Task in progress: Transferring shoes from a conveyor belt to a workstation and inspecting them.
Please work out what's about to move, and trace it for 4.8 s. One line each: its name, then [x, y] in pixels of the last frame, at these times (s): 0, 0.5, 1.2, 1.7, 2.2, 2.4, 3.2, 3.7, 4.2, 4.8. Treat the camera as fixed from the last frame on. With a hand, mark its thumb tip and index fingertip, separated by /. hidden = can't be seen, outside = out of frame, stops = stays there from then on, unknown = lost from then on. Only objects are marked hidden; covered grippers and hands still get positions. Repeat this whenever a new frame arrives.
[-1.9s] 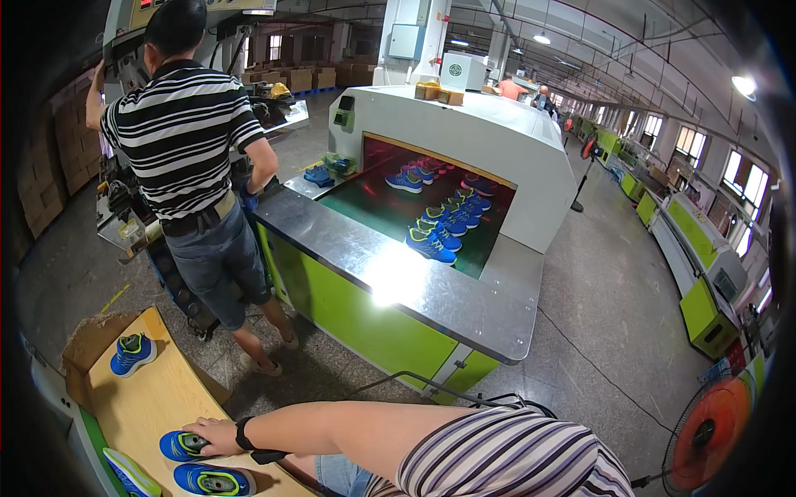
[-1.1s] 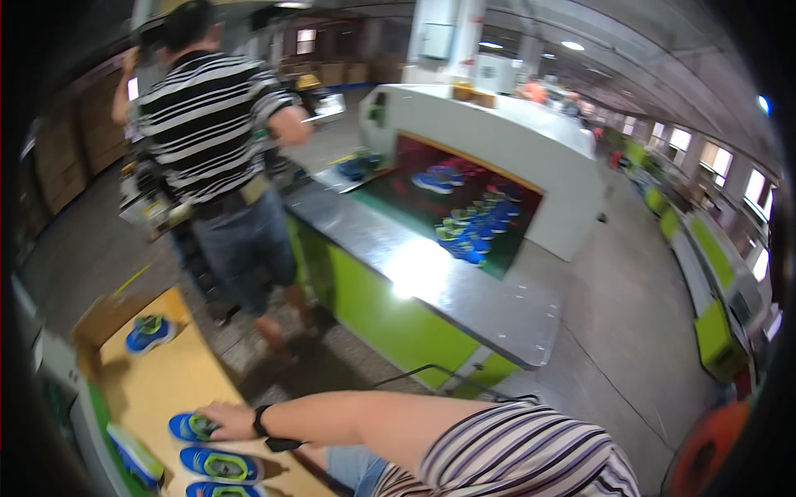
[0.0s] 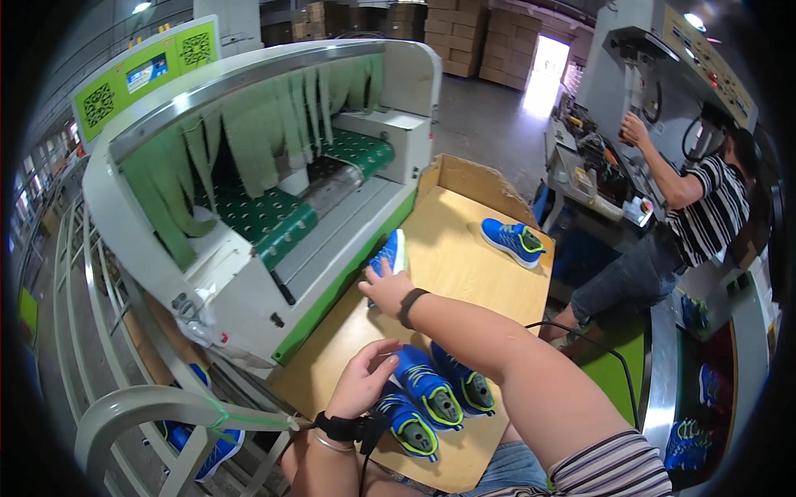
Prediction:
blue sneaker with lime trim: [387, 258] [369, 311] [255, 227] [260, 203] stops
blue sneaker with lime trim: [465, 379] [465, 379] [488, 346] [401, 155] [374, 137] stops
blue sneaker with lime trim: [512, 241] [512, 241] [512, 241] [512, 241] [512, 241] [509, 240] [488, 342] stops
left hand: [396, 359]/[398, 343] [358, 333]/[404, 319] [266, 258]/[289, 240] [364, 349]/[376, 332] [368, 351]/[377, 338] [377, 348]/[388, 334] [403, 361]/[409, 346] [392, 357]/[400, 344] unknown
right hand: [380, 302]/[365, 285] [395, 342]/[400, 299] [498, 372]/[508, 337] [421, 159]/[429, 141] [438, 204]/[441, 184] [515, 255]/[534, 243] [485, 370]/[507, 333] stops

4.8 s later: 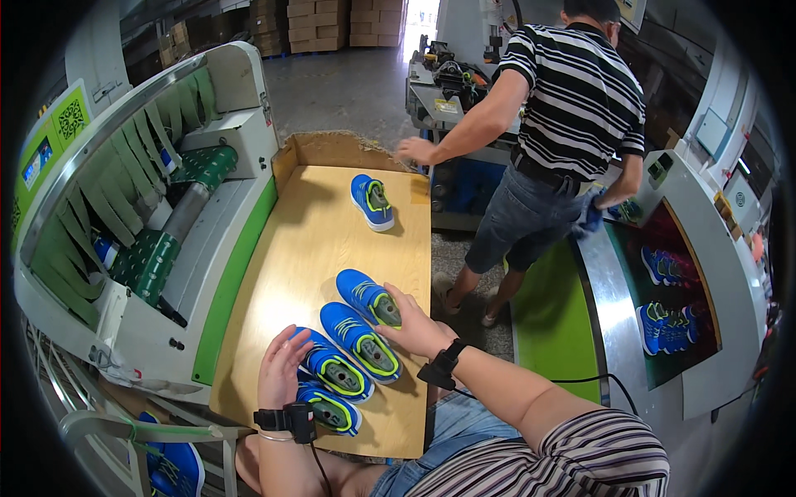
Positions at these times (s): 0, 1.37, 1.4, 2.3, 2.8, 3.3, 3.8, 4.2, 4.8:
blue sneaker with lime trim: [369, 299] [376, 294] [376, 294] [181, 152] [181, 141] stops
blue sneaker with lime trim: [372, 201] [235, 238] [215, 235] [119, 233] stops
left hand: [287, 343]/[294, 328] [215, 259]/[260, 240] [190, 250]/[237, 230] [255, 337]/[261, 317] [281, 340]/[292, 323] stops
right hand: [380, 329]/[389, 285] [383, 323]/[375, 276] [389, 328]/[384, 281] [225, 164]/[206, 135] [410, 344]/[398, 314] unknown

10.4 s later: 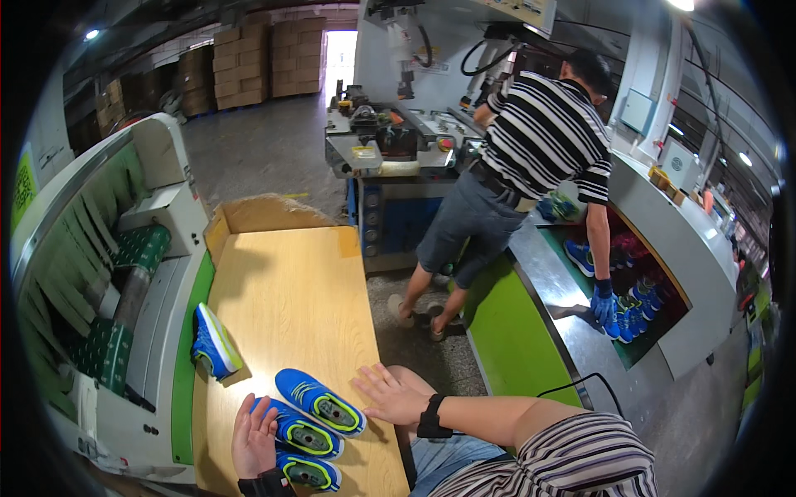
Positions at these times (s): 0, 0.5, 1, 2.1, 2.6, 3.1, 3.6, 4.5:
blue sneaker with lime trim: [215, 342] [215, 342] [250, 321] [301, 417] [295, 371] [306, 367] [306, 367] [320, 364]
blue sneaker with lime trim: hidden hidden hidden hidden [272, 272] [272, 272] [280, 292] [99, 350]
left hand: [243, 413]/[251, 395] [245, 412]/[249, 395] [242, 407]/[246, 390] [285, 428]/[266, 399] [267, 421]/[249, 387] [268, 419]/[262, 389] [261, 413]/[259, 386] [125, 373]/[138, 349]
right hand: [367, 411]/[357, 380] [248, 354]/[230, 345] [246, 340]/[255, 298] [365, 417]/[325, 425] [339, 384]/[321, 346] [322, 315]/[321, 295] [295, 291]/[310, 277] [349, 390]/[346, 348]

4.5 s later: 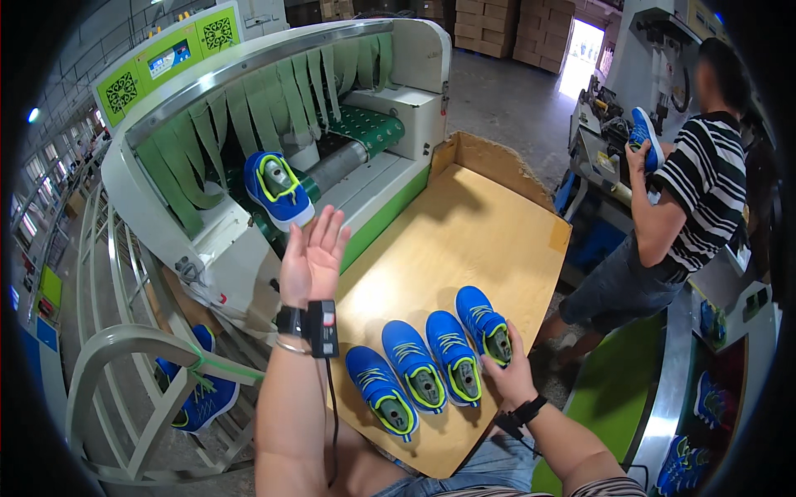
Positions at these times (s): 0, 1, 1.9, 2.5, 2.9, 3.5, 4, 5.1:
blue sneaker with lime trim: [484, 326] [335, 118] [335, 118] [335, 118] [335, 118] hidden hidden hidden
blue sneaker with lime trim: [277, 190] [247, 171] [247, 171] [247, 171] [247, 171] hidden hidden hidden
blue sneaker with lime trim: hidden hidden [474, 186] [446, 215] [464, 267] [499, 335] [503, 339] [490, 330]
left hand: [290, 224]/[320, 211] [379, 312]/[397, 296] [414, 336]/[431, 321] [423, 340]/[439, 328] [419, 341]/[437, 328] [402, 332]/[418, 316] [392, 323]/[411, 307] [393, 330]/[409, 310]
right hand: [486, 362]/[510, 326] [464, 292]/[452, 257] [486, 386]/[492, 358] [467, 231]/[483, 197] [496, 292]/[492, 252] [484, 368]/[504, 331] [477, 358]/[504, 325] [476, 359]/[503, 326]

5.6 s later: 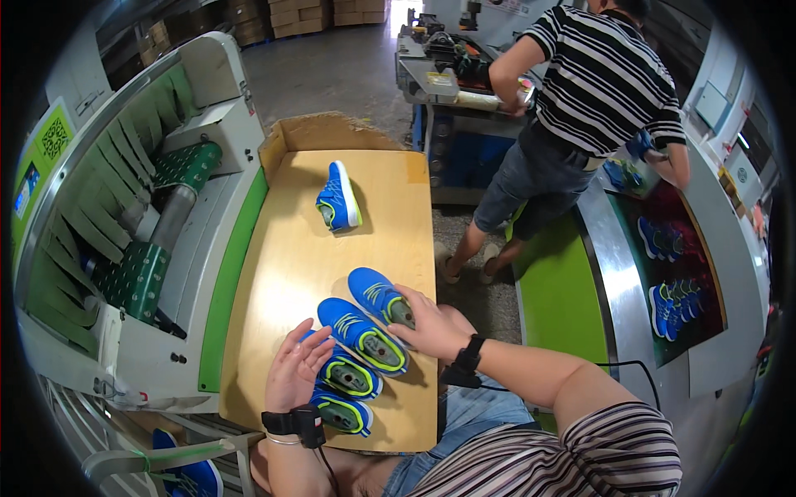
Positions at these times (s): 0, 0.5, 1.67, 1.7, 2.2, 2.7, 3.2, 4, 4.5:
blue sneaker with lime trim: [337, 198] [337, 198] [396, 263] [398, 264] stops
blue sneaker with lime trim: hidden hidden hidden hidden hidden [245, 250] [261, 247] [248, 303] [132, 253]
right hand: [393, 324]/[399, 290] [351, 233]/[339, 209] [412, 281]/[418, 249] [414, 290]/[423, 257] [412, 288]/[422, 257] [373, 236]/[376, 200] [277, 311]/[256, 288] [351, 346]/[335, 293] [415, 303]/[428, 262]

